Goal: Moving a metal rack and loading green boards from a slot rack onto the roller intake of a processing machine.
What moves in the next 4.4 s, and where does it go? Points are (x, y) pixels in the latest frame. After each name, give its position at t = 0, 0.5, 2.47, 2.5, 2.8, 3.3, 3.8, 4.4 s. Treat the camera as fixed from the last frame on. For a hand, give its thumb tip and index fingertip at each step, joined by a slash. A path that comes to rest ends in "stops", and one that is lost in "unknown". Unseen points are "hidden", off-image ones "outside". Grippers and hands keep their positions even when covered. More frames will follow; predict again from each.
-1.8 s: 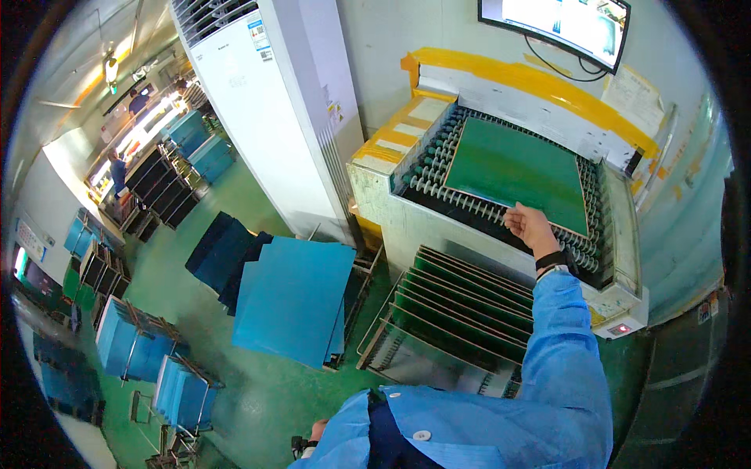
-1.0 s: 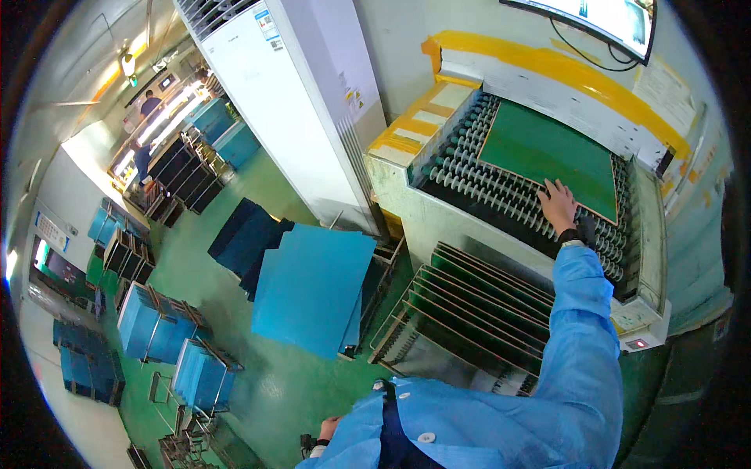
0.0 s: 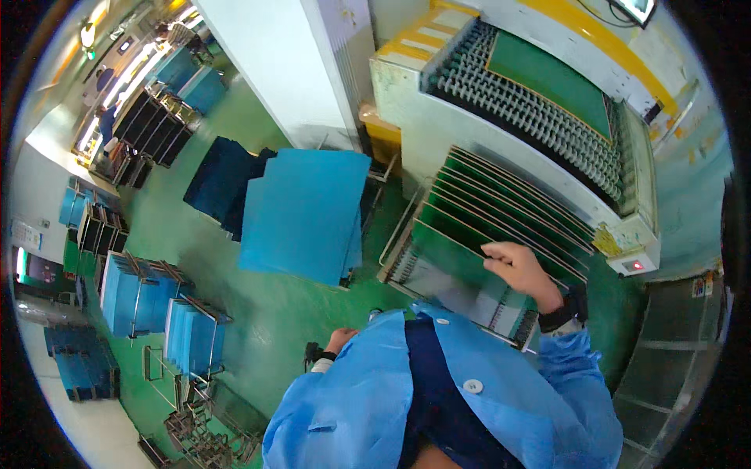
green circuit board: (472, 263) (467, 260) (466, 262) (466, 263) (466, 261) (464, 261) (463, 267) (531, 240)
right hand: (491, 264)/(489, 251) (492, 269)/(500, 259) (493, 272)/(501, 263) (493, 270)/(501, 263) (495, 271)/(504, 257) (495, 269)/(504, 260) (495, 278)/(502, 269) (595, 303)/(599, 292)

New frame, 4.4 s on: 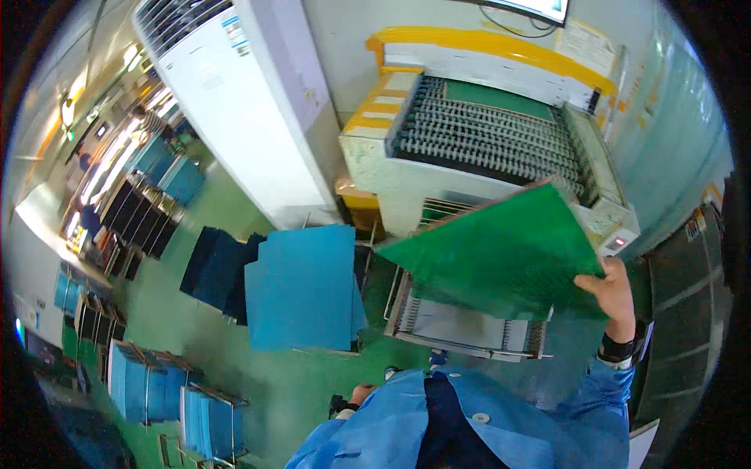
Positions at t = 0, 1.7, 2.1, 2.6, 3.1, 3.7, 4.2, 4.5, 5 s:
green circuit board: (510, 256) (520, 140) (514, 134) (499, 126) stops
right hand: (581, 282)/(582, 273) (519, 191)/(511, 198) (517, 185)/(507, 191) (513, 203)/(502, 212) (489, 266)/(488, 263) (495, 284)/(501, 276) stops

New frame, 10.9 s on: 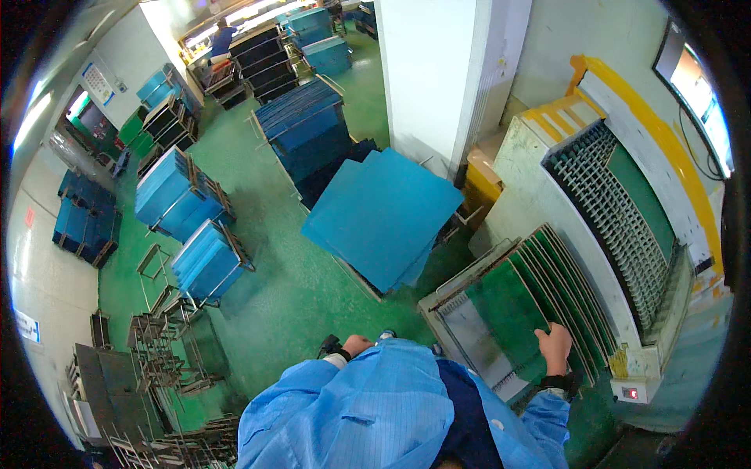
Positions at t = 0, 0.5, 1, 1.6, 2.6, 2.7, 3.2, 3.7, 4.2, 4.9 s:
green circuit board: (513, 318) (512, 319) (596, 303) (629, 277) (637, 239) (637, 239) (639, 237) (638, 240) (640, 227) (640, 227)
right hand: (538, 334)/(550, 327) (549, 333)/(558, 325) (638, 360)/(647, 347) (623, 342)/(623, 339) (612, 282)/(602, 281) (613, 280)/(604, 279) (614, 276)/(604, 276) (613, 276)/(602, 274) (590, 302)/(578, 304) (553, 324)/(561, 320)

